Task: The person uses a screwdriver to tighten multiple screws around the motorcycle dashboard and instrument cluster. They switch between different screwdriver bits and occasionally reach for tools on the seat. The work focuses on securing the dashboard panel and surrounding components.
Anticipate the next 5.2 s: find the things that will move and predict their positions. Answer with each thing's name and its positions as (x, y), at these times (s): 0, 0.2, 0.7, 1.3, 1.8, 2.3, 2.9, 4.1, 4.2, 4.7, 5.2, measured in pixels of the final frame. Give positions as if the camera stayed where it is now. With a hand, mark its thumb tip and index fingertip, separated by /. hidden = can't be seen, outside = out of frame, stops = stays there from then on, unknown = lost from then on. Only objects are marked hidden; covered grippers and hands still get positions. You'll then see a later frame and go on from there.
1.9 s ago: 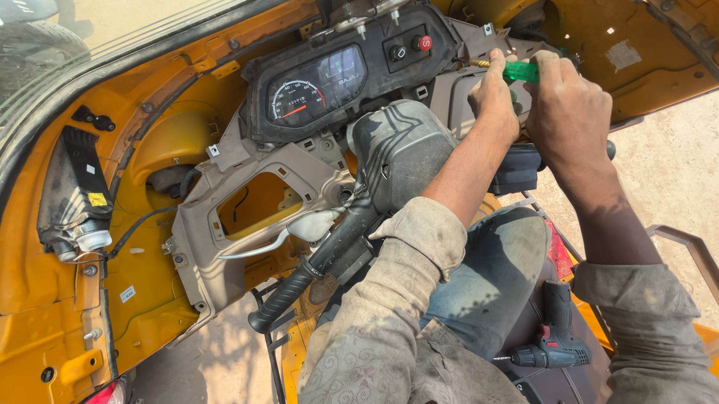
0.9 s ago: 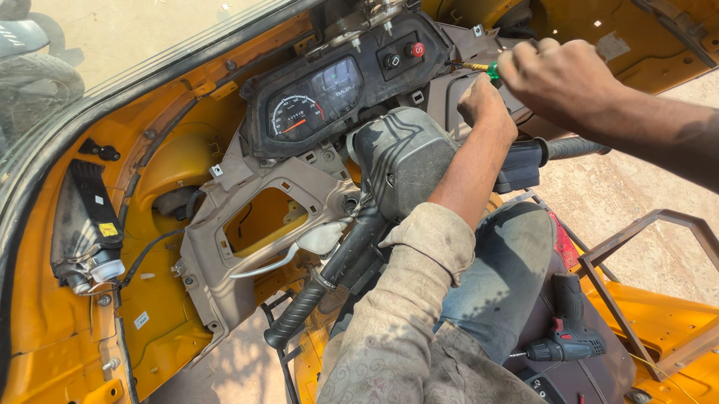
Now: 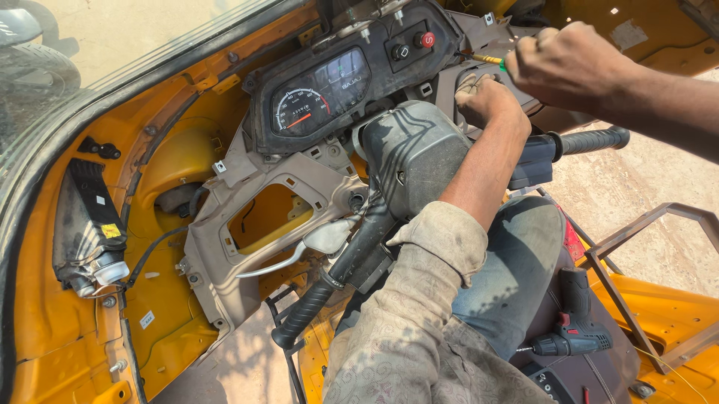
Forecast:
green-handled screwdriver with yellow shaft: (502, 63) (510, 61) (576, 95) (609, 125) (608, 128) (626, 130) (646, 134) (567, 73) (551, 52) (516, 14) outside
small metal screw: hidden hidden hidden (526, 44) (530, 44) (540, 44) (554, 49) (485, 13) (471, 6) hidden hidden
left hand: (490, 82)/(478, 81) (490, 84)/(478, 79) (480, 58)/(490, 50) (496, 44)/(505, 29) (519, 40)/(518, 40) (533, 39)/(548, 33) (549, 39)/(561, 39) outside outside outside outside
right hand: (512, 66)/(538, 58) (502, 69)/(531, 64) (580, 109)/(596, 110) (607, 148)/(627, 148) (607, 151)/(625, 152) (624, 148)/(640, 145) (649, 152)/(661, 146) (564, 90)/(591, 102) (550, 68)/(578, 77) (523, 28)/(551, 20) (534, 8)/outside

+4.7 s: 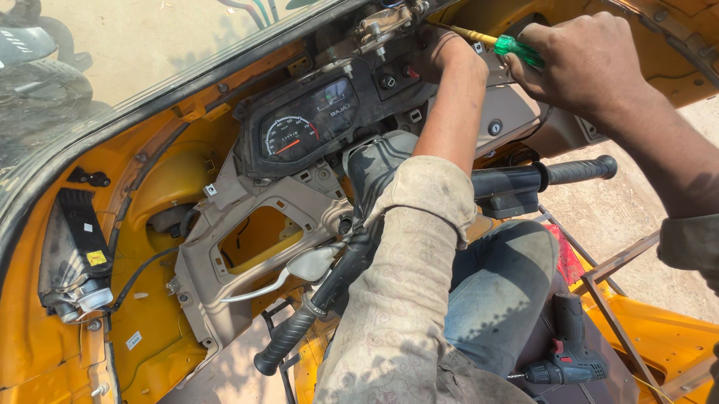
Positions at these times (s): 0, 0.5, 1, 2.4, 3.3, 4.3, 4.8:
green-handled screwdriver with yellow shaft: (503, 45) (497, 23) (482, 24) (486, 34) (476, 25) (463, 28) (466, 37)
left hand: (416, 20)/(424, 25) (423, 7)/(438, 19) (423, 11)/(443, 17) (441, 1)/(464, 7) outside (436, 12)/outside (436, 14)/outside
right hand: (510, 60)/(538, 52) (519, 42)/(532, 20) (510, 38)/(525, 24) (492, 49)/(526, 13) (487, 46)/(514, 15) (481, 50)/(498, 7) (464, 54)/(492, 28)

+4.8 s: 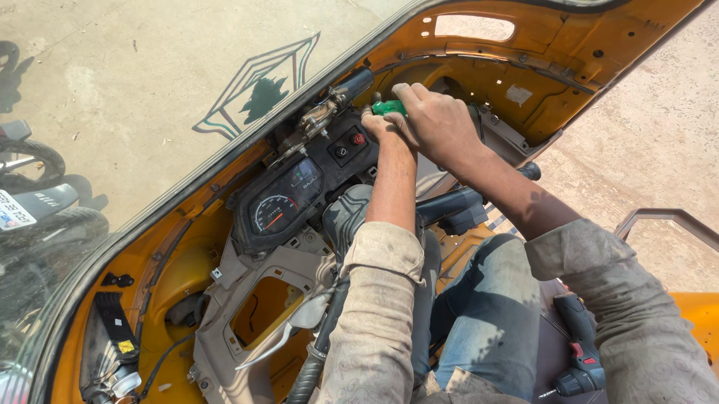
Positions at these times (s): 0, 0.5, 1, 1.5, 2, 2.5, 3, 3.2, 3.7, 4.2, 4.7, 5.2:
green-handled screwdriver with yellow shaft: (385, 108) (379, 108) (379, 105) (380, 104) (380, 103) (378, 109) (377, 114) (384, 113) (422, 179) (417, 193) (419, 196) (425, 181)
small metal screw: hidden hidden hidden hidden hidden hidden hidden hidden (352, 129) (344, 143) (350, 146) (358, 153)
left hand: (368, 96)/(382, 83) (363, 97)/(378, 81) (366, 99)/(382, 86) (367, 90)/(383, 79) (388, 93)/(403, 84) (461, 140)/(472, 153) (357, 155)/(359, 143) (358, 149)/(364, 149) (340, 133)/(346, 136) (337, 133)/(343, 141) (345, 136)/(348, 138) (352, 145)/(351, 145)
right hand: (387, 119)/(402, 97) (389, 121)/(399, 103) (391, 120)/(389, 90) (386, 109)/(391, 99) (383, 110)/(402, 102) (386, 105)/(397, 111) (384, 119)/(399, 117) (385, 120)/(404, 118) (420, 187)/(435, 194) (416, 201)/(430, 205) (419, 203)/(429, 205) (429, 198)/(445, 185)

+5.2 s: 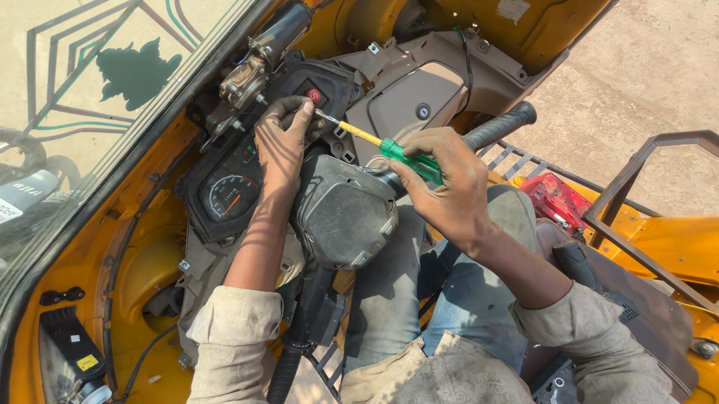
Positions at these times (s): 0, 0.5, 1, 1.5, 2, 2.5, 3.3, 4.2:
green-handled screwdriver with yellow shaft: (389, 147) (388, 112) (371, 120) (294, 185) (440, 244) (401, 242) (435, 242) (444, 242)
small metal screw: (318, 112) (336, 123) (317, 136) (278, 192) (323, 281) (309, 308) (329, 287) (320, 294)
left hand: (308, 103)/(309, 102) (318, 130)/(326, 116) (296, 148)/(311, 131) (264, 207)/(262, 195) (322, 283)/(318, 277) (307, 309)/(302, 304) (332, 289)/(322, 287) (322, 293)/(320, 288)
right hand: (396, 166)/(412, 150) (397, 126)/(412, 105) (383, 133)/(400, 107) (316, 194)/(316, 176) (464, 232)/(498, 202) (418, 238)/(450, 194) (436, 241)/(443, 199) (453, 247)/(464, 194)

